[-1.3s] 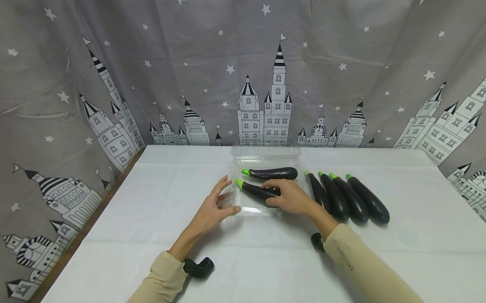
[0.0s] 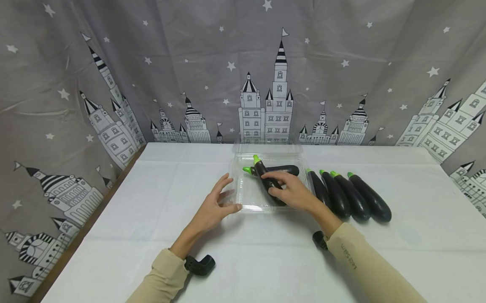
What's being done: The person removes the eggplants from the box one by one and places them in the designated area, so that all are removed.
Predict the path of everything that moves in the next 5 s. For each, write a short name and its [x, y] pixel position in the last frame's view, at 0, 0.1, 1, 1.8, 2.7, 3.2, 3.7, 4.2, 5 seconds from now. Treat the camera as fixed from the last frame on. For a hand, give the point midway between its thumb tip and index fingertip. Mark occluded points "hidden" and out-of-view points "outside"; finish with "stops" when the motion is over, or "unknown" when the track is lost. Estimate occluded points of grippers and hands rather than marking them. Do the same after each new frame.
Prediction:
dark purple eggplant with green stem: [269, 182] [269, 181] [273, 179] [280, 170] [312, 183] [365, 195] [398, 195] [411, 186] [404, 195]
right hand: [256, 183] [256, 183] [259, 175] [267, 168] [293, 181] [326, 190] [350, 187] [375, 182] [375, 193]

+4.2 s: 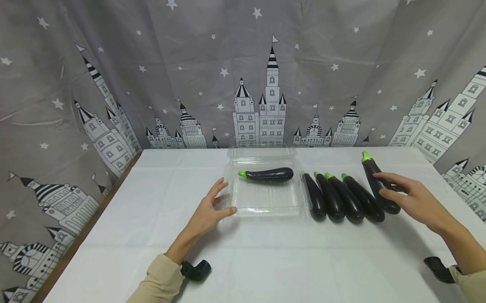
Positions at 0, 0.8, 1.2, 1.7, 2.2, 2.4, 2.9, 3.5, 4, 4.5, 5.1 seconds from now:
dark purple eggplant with green stem: [380, 184] [382, 194] [378, 196] [378, 196] [377, 196] [377, 197] [371, 194] stops
right hand: [367, 182] [368, 193] [367, 192] [367, 194] [368, 194] [368, 193] [368, 189] [358, 189] [336, 190] [308, 188] [273, 183]

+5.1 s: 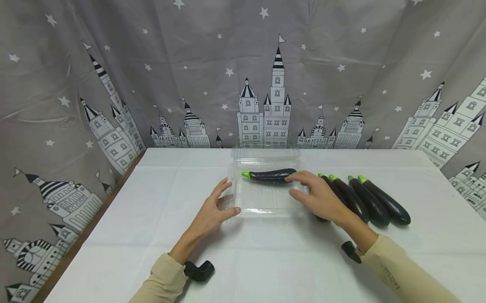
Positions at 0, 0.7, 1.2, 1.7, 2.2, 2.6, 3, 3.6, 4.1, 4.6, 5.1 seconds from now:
dark purple eggplant with green stem: [270, 177] [270, 176] [266, 191] [266, 190] [266, 190] [266, 190] [265, 188] [266, 184] [272, 181] [274, 180] [278, 178]
right hand: [278, 184] [262, 174] [259, 184] [257, 188] [256, 188] [256, 188] [255, 188] [254, 183] [258, 180] [260, 179] [265, 177]

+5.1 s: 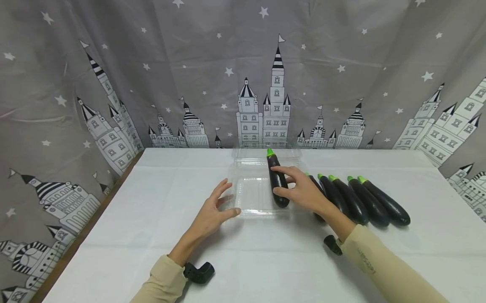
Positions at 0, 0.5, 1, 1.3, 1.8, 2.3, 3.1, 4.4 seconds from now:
dark purple eggplant with green stem: [277, 179] [300, 179] [330, 178] [352, 181] [387, 185] [403, 190] [401, 199] [399, 202]
right hand: [264, 178] [287, 178] [317, 176] [339, 179] [374, 183] [388, 188] [390, 195] [392, 198]

